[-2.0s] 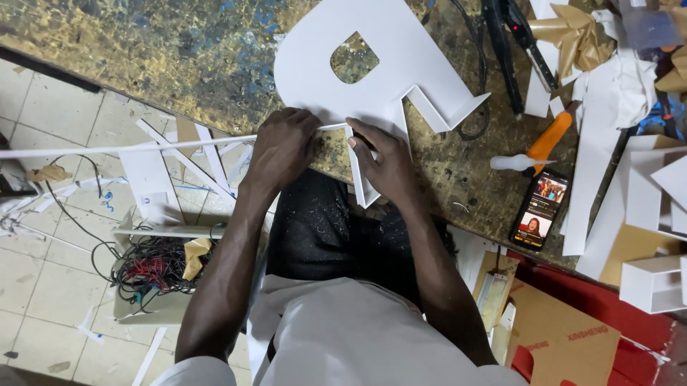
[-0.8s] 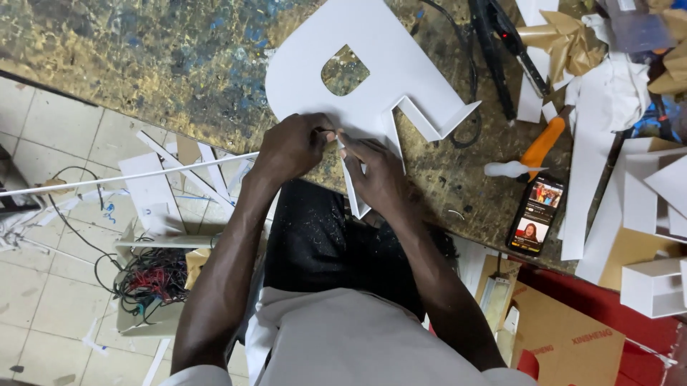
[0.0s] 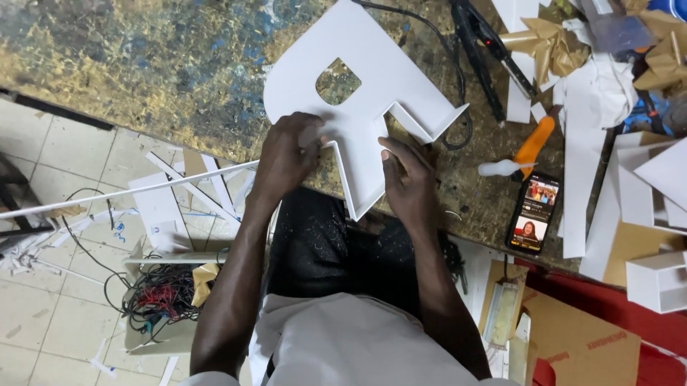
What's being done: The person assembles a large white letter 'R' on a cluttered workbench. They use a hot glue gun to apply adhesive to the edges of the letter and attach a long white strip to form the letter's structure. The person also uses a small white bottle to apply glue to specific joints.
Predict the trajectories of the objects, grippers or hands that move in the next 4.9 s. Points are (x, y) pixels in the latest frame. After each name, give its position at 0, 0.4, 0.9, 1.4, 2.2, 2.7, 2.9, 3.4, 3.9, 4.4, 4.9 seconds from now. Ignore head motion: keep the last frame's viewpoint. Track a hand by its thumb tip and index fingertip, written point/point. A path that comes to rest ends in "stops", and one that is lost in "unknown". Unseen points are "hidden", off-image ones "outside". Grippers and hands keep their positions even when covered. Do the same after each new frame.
long white edging strip: (166, 183) (173, 192) (218, 191) stops
shorter white plastic strip: (580, 174) (580, 174) (580, 174) (580, 174) (580, 174) (586, 155) (590, 160) (591, 173) (388, 120) (432, 116) (450, 181)
left hand: (317, 139)/(320, 123) (281, 139)/(297, 138) (380, 182)/(390, 155) (429, 211)/(445, 215) (503, 221)/(504, 219) (493, 234)/(492, 230) (497, 236)/(495, 231) (503, 248)/(506, 244) (498, 209)/(497, 183) (498, 220)/(509, 209) (490, 218)/(491, 197)
right hand: (385, 153)/(376, 140) (391, 155)/(384, 143) (381, 196)/(382, 166) (448, 222)/(434, 191) (551, 236)/(581, 213) (570, 234)/(600, 219) (567, 237)/(599, 227) (596, 271)/(591, 263) (494, 201)/(481, 207) (479, 232)/(466, 229) (486, 281)/(506, 247)

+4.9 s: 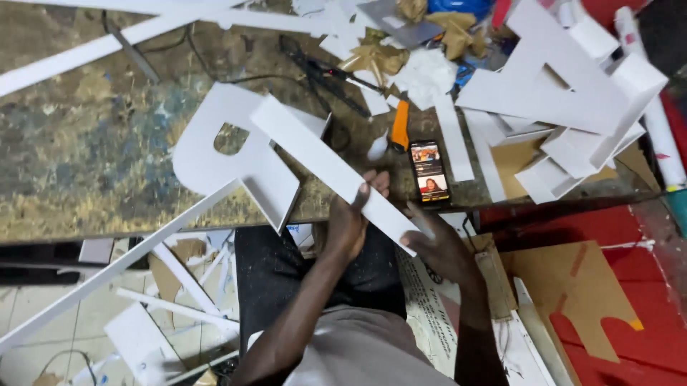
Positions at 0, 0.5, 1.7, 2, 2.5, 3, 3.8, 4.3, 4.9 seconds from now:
shorter white plastic strip: (338, 175) (357, 168) (403, 223) (403, 230) (362, 205) (319, 196) (366, 188) (361, 193) (401, 196)
left hand: (368, 184)/(372, 172) (408, 210)/(398, 195) (357, 190)/(394, 183) (361, 197)/(397, 192) (384, 202)/(389, 198) (314, 185)/(331, 173) (288, 196)/(250, 182) (406, 219)/(411, 195) (241, 183)/(252, 160)
right hand: (401, 238)/(406, 205) (399, 237)/(416, 188) (437, 280)/(441, 248) (433, 284)/(440, 249) (401, 256)/(413, 212) (398, 226)/(391, 205) (397, 199)/(390, 184) (426, 202)/(403, 185) (485, 206)/(455, 186)

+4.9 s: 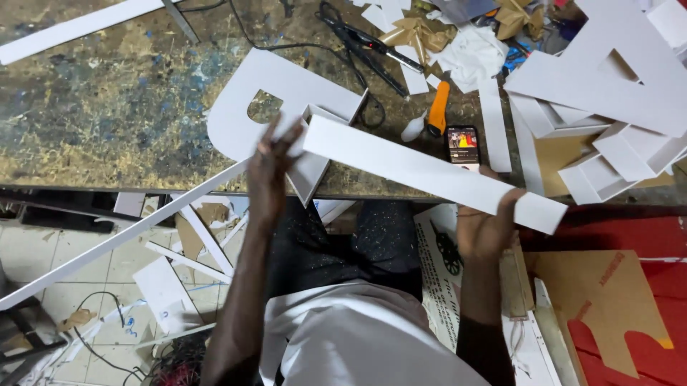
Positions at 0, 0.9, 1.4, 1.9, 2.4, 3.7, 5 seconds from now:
shorter white plastic strip: (432, 176) (390, 185) (397, 184) (379, 193) (371, 193) (341, 175) (296, 171)
left hand: (273, 143)/(286, 121) (313, 202)/(307, 165) (300, 202)/(298, 173) (349, 225)/(340, 211) (327, 247)/(337, 220) (244, 155)/(254, 146) (179, 172)/(201, 125)
right hand: (522, 194)/(492, 170) (457, 191)/(430, 173) (481, 193)/(458, 177) (426, 184)/(398, 179) (418, 181)/(380, 182) (373, 184)/(361, 161) (393, 193)/(400, 181)

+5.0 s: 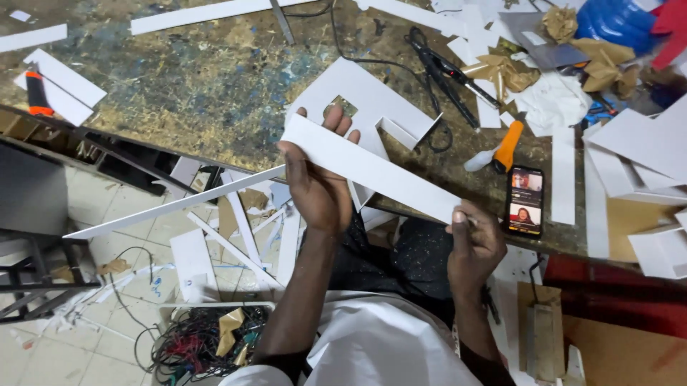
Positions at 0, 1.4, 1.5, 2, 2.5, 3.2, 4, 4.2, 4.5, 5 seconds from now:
shorter white plastic strip: (374, 172) (399, 188) (388, 187) (378, 164) (371, 188) (316, 158) (269, 147) (271, 154) (273, 164) (278, 164)
small white glue bottle: (479, 161) (479, 161) (479, 161) (479, 161) (479, 161) (479, 159) (411, 134) (407, 133) (407, 139) (396, 104)
left hand: (280, 149)/(304, 112) (401, 170)/(371, 122) (395, 166)/(379, 122) (358, 157)/(392, 125) (338, 146)/(365, 142) (374, 140)/(375, 98) (337, 126)/(344, 115) (341, 123)/(350, 113) (340, 132)/(347, 121) (342, 134)/(344, 123)
right hand: (457, 214)/(466, 204) (415, 231)/(386, 211) (397, 237)/(395, 195) (392, 235)/(414, 199) (390, 231)/(402, 204) (466, 167)/(488, 150) (405, 144)/(408, 130) (400, 142)/(401, 126) (399, 146)/(403, 134) (389, 109)/(386, 100)

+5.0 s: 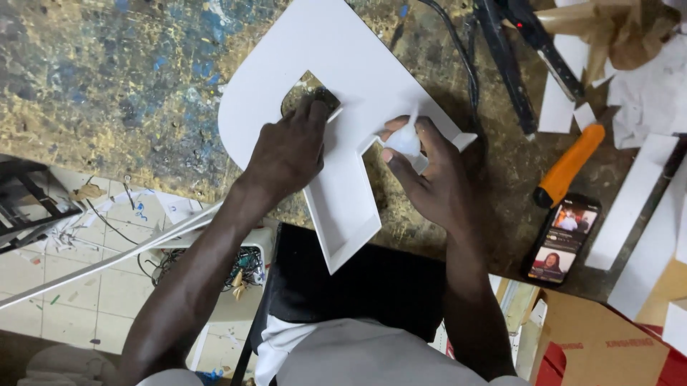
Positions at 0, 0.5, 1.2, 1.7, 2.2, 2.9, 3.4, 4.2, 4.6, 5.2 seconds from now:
shorter white plastic strip: (220, 207) (241, 185) (236, 175) (234, 176) (235, 173) (234, 173) (240, 193) (229, 209) stops
small white glue bottle: (404, 142) (353, 51) (346, 58) (347, 63) (350, 65) (348, 69) (374, 79) (385, 126) (369, 125) (367, 126)
left hand: (317, 143)/(320, 117) (323, 151)/(332, 130) (320, 131)/(328, 117) (321, 136)/(329, 118) (320, 130)/(328, 117) (321, 136)/(328, 115) (321, 143)/(331, 126) (325, 137)/(329, 115) stops
right hand: (389, 151)/(387, 127) (353, 112)/(354, 105) (352, 109)/(356, 110) (353, 111)/(357, 109) (354, 112)/(357, 111) (350, 111)/(353, 115) (375, 120)/(379, 92) (370, 134)/(388, 115) (357, 128)/(375, 112) (358, 129)/(374, 113)

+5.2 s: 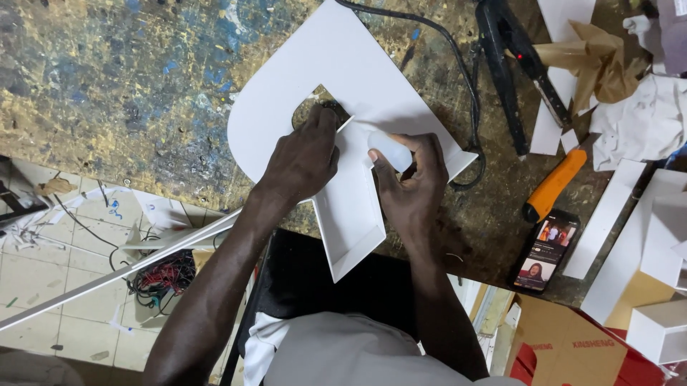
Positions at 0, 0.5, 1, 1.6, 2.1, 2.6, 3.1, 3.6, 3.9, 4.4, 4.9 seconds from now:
shorter white plastic strip: (231, 219) (232, 219) (231, 220) (235, 206) (233, 201) (237, 201) (236, 203) (242, 198) (243, 208) stops
small white glue bottle: (390, 151) (375, 165) (416, 163) (474, 197) (473, 208) (488, 182) (465, 209) stops
left hand: (329, 147)/(333, 129) (331, 148)/(332, 127) (333, 149)/(332, 129) (333, 146)/(325, 120) (335, 143)/(329, 119) (338, 144)/(331, 119) (334, 145)/(328, 121) (335, 145)/(326, 117) (337, 147)/(328, 121) (338, 146)/(328, 116) (333, 148)/(331, 129)
right hand: (372, 149)/(389, 135) (360, 165)/(376, 151) (405, 172)/(428, 162) (463, 203)/(481, 194) (467, 214)/(487, 203) (474, 189)/(492, 186) (455, 216)/(475, 204) (422, 229)/(421, 224) (448, 225)/(466, 233) (385, 136)/(379, 129) (352, 115)/(353, 115)

